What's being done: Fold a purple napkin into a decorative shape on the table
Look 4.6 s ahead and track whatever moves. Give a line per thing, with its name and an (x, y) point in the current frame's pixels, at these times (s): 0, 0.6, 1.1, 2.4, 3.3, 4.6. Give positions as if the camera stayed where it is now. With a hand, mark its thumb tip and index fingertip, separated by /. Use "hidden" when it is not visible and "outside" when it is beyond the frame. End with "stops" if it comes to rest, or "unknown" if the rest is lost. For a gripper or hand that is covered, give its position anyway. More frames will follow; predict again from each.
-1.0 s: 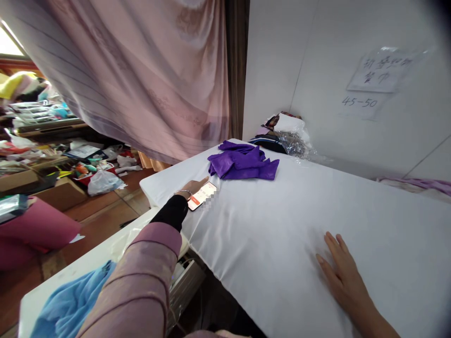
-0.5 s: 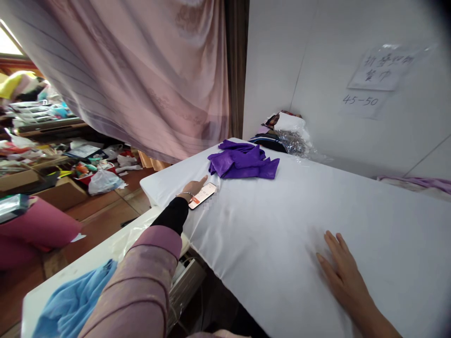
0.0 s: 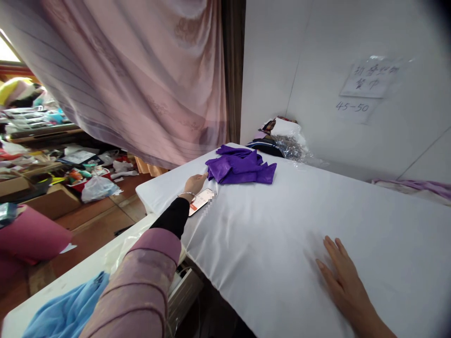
purple patterned napkin: (240, 168) (240, 167) (251, 179) (352, 303) (376, 299) (351, 264)
right hand: (321, 265)/(325, 241) (321, 264)/(322, 243) (324, 255)/(323, 236) (432, 329)/outside outside outside

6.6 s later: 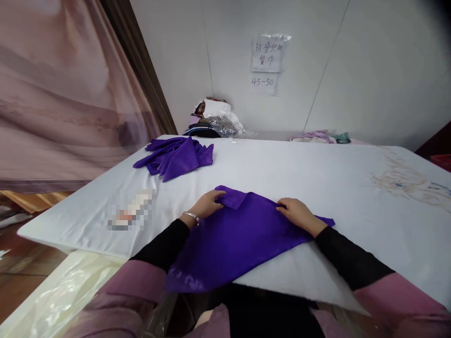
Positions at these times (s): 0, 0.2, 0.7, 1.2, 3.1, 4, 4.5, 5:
purple patterned napkin: (238, 237) (239, 235) (240, 234) (239, 235) (242, 227) (233, 219) (263, 189) (362, 139)
left hand: (223, 206)/(227, 194) (226, 197)/(227, 197) (219, 199)/(217, 202) (215, 198)/(213, 203) (259, 263)/(260, 266) (215, 171)/(213, 176) (207, 134)/(204, 140) (248, 123)/(242, 128)
right hand: (278, 208)/(276, 208) (277, 207)/(276, 208) (306, 215)/(303, 214) (318, 215)/(316, 216) (288, 219)/(288, 222) (317, 220)/(311, 218) (395, 158)/(400, 164) outside

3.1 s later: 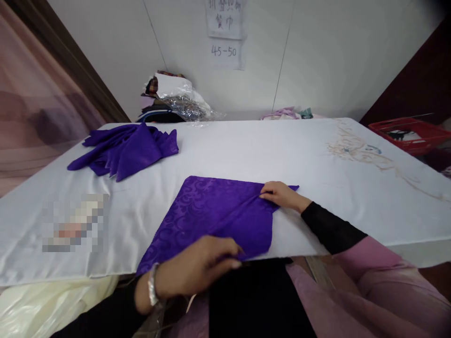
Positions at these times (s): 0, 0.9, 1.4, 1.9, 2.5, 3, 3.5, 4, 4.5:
purple patterned napkin: (215, 214) (207, 207) (229, 172) (314, 106) (232, 184) (237, 208) (236, 173) (224, 166) (240, 180)
left hand: (231, 245)/(233, 247) (180, 161)/(177, 166) (152, 115)/(150, 123) (184, 90)/(182, 99) (152, 216)/(151, 209) (160, 223)/(159, 220) (156, 201)/(155, 195) (165, 195)/(165, 190) (200, 225)/(198, 233)
right hand: (261, 196)/(261, 199) (284, 193)/(280, 192) (341, 126)/(345, 131) outside (209, 76)/(214, 85) (279, 169)/(278, 164) unknown

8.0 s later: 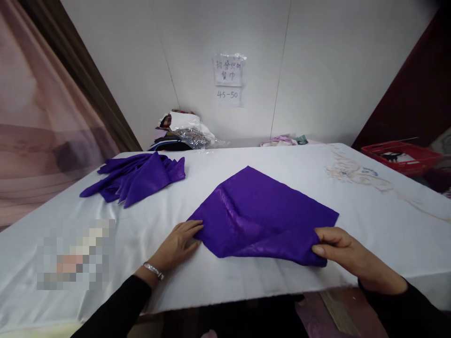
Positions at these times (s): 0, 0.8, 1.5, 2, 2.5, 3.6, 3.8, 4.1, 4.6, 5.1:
purple patterned napkin: (257, 218) (251, 227) (236, 213) (234, 216) (233, 215) (231, 209) stops
left hand: (198, 241)/(205, 227) (163, 257)/(161, 259) (171, 243)/(166, 254) (169, 244)/(165, 253) (170, 242)/(165, 252) (183, 233)/(181, 222) (220, 231)/(219, 213) stops
right hand: (311, 247)/(319, 258) (319, 238)/(324, 247) (245, 177)/(247, 179) (239, 177)/(241, 179) (239, 176)/(240, 179) (229, 204)/(229, 192) (230, 204)/(230, 191) (256, 216)/(253, 201) (305, 207)/(302, 196) (330, 194)/(326, 198)

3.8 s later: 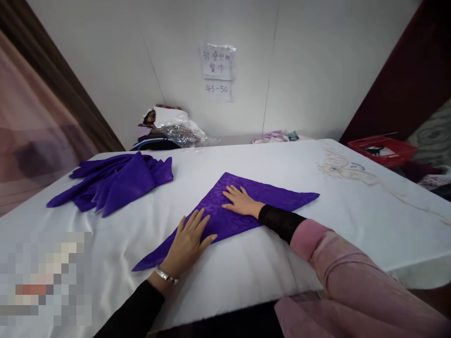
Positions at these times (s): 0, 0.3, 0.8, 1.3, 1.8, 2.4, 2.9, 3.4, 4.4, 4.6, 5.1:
left hand: (213, 237)/(211, 217) (216, 238)/(212, 218) (214, 236)/(211, 217) (214, 237)/(210, 217) (212, 237)/(212, 218) (214, 236)/(211, 221) (214, 235)/(210, 223) (214, 235)/(211, 223) (159, 248)/(156, 243) (155, 252)/(154, 246) (147, 261)/(142, 255)
right hand: (222, 206)/(223, 192) (251, 218)/(247, 201) (299, 204)/(295, 193) (322, 191)/(318, 195) (313, 195)/(310, 193) (314, 195)/(313, 198) (316, 195)/(315, 198) (315, 196)/(314, 198) (303, 196)/(306, 200) (294, 191)/(295, 193) (232, 174)/(233, 177)

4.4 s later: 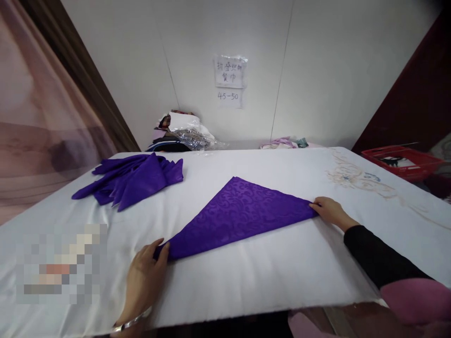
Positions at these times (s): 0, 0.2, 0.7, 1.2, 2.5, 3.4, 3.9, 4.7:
purple patterned napkin: (236, 214) (237, 214) (236, 219) (235, 222) (234, 223) (230, 212) (232, 212) (234, 212)
left hand: (168, 244)/(164, 239) (163, 248)/(162, 242) (156, 256)/(151, 250) (159, 258)/(157, 255) (163, 260)/(161, 256) (205, 251)/(203, 231) (216, 252)/(213, 228) (216, 250)/(213, 227)
right hand: (311, 204)/(314, 208) (303, 199)/(303, 201) (239, 178)/(240, 180) (238, 177)/(238, 181) (234, 178)/(235, 180) (231, 238)/(229, 218) (281, 219)/(277, 204) (266, 233)/(261, 211)

